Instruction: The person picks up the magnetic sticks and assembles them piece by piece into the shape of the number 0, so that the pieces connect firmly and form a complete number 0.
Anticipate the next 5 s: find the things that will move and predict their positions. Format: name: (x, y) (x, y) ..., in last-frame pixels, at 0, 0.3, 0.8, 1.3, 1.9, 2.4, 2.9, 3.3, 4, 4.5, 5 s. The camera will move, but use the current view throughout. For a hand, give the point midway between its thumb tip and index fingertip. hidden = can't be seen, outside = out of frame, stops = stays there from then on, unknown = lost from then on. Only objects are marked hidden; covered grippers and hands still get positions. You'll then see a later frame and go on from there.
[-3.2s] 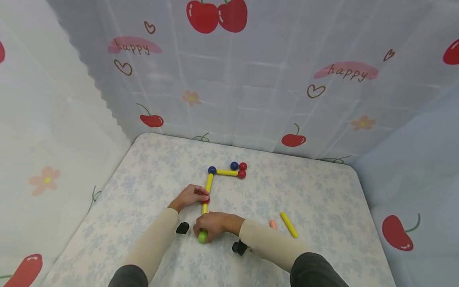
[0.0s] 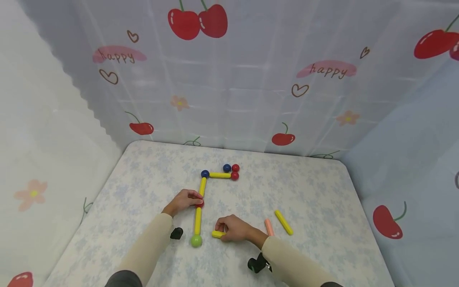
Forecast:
yellow magnetic stick: (224, 235) (221, 239) (219, 241) stops
red magnetic ball: (235, 167) (235, 167) (235, 167) (235, 167) (235, 167) (235, 167) (235, 167) (235, 168) (241, 173) (239, 211) (236, 238)
right hand: (220, 236) (216, 240) (214, 243) (212, 242) (218, 223) (239, 175) (238, 165) (236, 167) (240, 174) (236, 213) (233, 243)

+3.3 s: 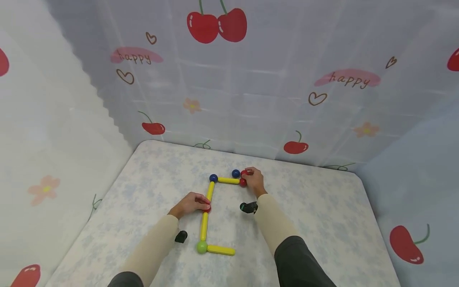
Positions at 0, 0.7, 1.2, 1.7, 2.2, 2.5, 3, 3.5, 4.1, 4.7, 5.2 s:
red magnetic ball: (245, 174) (251, 180) (247, 219) (243, 247) stops
right hand: (246, 172) (250, 180) (244, 220) (240, 252) (237, 254) (237, 254) (236, 253) (236, 251) (236, 250) (267, 231) (274, 234)

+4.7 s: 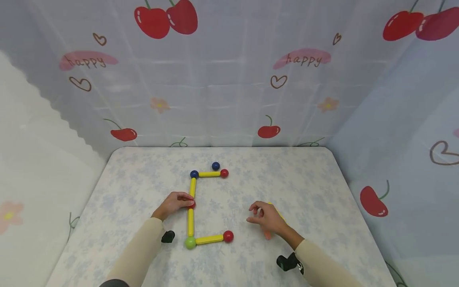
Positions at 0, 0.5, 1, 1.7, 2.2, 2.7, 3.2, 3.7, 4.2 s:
pink magnetic stick: (265, 230) (263, 226) (255, 222) (230, 215) (226, 216) stops
right hand: (250, 216) (257, 217) (251, 213) (228, 207) (224, 208) (224, 208) (226, 191) (220, 167) (217, 164)

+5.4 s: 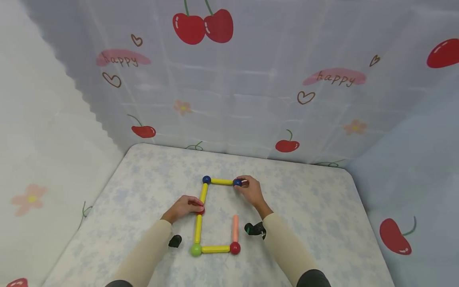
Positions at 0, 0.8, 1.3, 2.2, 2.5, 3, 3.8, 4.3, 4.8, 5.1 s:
blue magnetic ball: (237, 183) (237, 205) (238, 207) (236, 210) stops
yellow magnetic stick: (286, 231) (286, 231) (286, 231) (286, 231) (287, 232) (287, 233) (280, 224) (253, 203) (238, 195) (237, 193)
right hand: (238, 183) (238, 204) (237, 206) (238, 206) (254, 205) (280, 219) (279, 218) (253, 196) (240, 190) (239, 188)

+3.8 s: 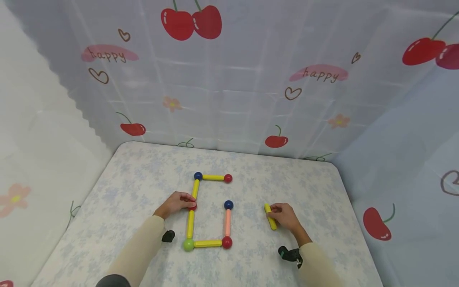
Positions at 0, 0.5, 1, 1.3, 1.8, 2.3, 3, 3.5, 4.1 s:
yellow magnetic stick: (270, 217) (244, 198) (230, 190) (229, 188) (228, 190) (229, 191) (228, 192) (228, 192) hidden
right hand: (269, 211) (244, 191) (231, 185) (231, 184) (231, 185) (230, 187) (231, 189) (230, 193) unknown

